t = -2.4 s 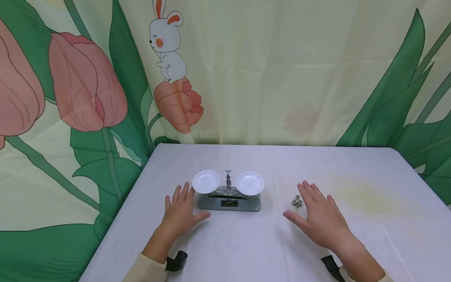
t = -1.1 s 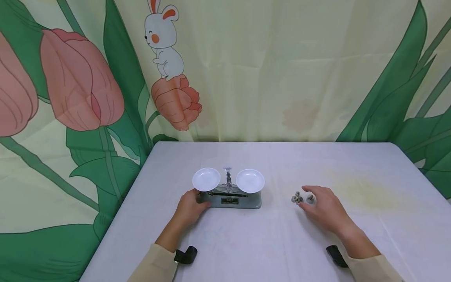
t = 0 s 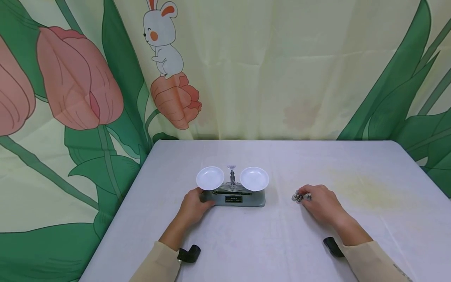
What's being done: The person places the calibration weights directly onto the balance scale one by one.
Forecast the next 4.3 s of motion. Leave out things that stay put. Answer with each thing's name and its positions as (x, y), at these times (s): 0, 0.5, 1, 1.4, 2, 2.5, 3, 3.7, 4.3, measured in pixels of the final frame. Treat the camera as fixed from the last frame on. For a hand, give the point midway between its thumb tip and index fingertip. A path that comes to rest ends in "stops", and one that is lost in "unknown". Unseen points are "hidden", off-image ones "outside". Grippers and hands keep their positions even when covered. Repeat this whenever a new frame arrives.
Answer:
medium silver calibration weight: (300, 195) (300, 195) (300, 194) (300, 185) (285, 176) (269, 173) (256, 170) (252, 172) (252, 173)
right hand: (305, 198) (304, 198) (304, 195) (303, 186) (288, 177) (272, 173) (258, 171) (255, 173) (255, 174)

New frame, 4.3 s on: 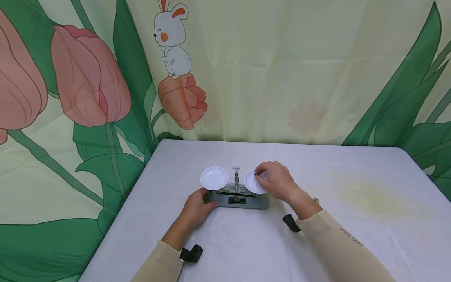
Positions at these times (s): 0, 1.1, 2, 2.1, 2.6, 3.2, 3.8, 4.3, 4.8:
right hand: (259, 176) (278, 176) (304, 200) (305, 200) (306, 204) (305, 208) stops

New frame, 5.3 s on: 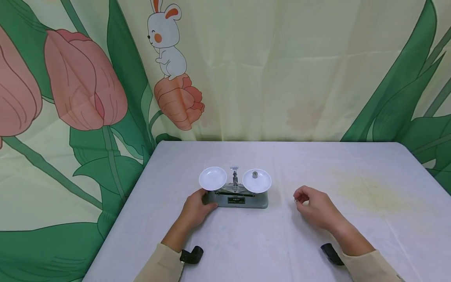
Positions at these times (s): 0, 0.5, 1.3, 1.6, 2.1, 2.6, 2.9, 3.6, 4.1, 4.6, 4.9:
small silver calibration weight: (295, 199) (284, 191) (264, 177) (259, 174) (254, 176) (251, 179) stops
right hand: (299, 202) (287, 193) (267, 179) (262, 176) (258, 178) (255, 182) (253, 182) (254, 183) (255, 181) (259, 177) (267, 175)

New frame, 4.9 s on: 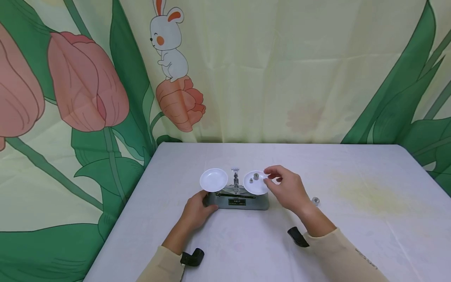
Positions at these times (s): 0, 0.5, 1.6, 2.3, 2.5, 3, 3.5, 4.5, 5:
medium silver calibration weight: hidden (298, 202) (298, 202) (298, 201) (298, 201) (297, 203) (294, 197) (285, 190) (281, 186)
right hand: (268, 177) (289, 181) (301, 198) (300, 202) (300, 202) (300, 204) (297, 196) (288, 190) (285, 188)

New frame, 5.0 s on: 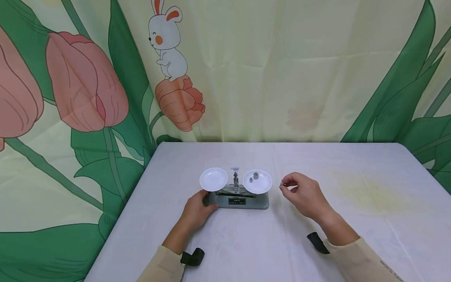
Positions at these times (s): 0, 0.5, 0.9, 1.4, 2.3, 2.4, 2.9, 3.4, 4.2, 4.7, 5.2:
medium silver calibration weight: (281, 185) (273, 180) (267, 178) (264, 177) stops
right hand: (285, 187) (276, 182) (270, 179) (266, 178) (264, 177) (263, 177) (263, 177) (265, 176) (294, 174) (306, 185) (305, 189)

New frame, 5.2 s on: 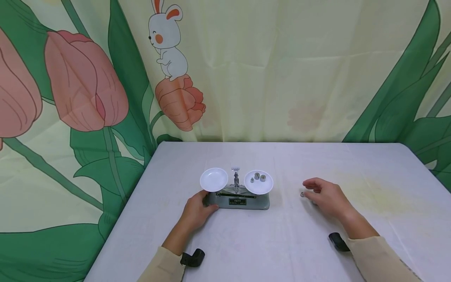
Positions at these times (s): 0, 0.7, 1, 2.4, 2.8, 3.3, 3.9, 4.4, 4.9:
small silver calibration weight: (302, 194) (303, 193) (302, 193) (300, 191) (298, 188) (295, 183) (285, 183) (278, 182) (267, 182)
right hand: (306, 189) (305, 193) (304, 194) (303, 194) (301, 187) (297, 184) (288, 184) (281, 183) (270, 185)

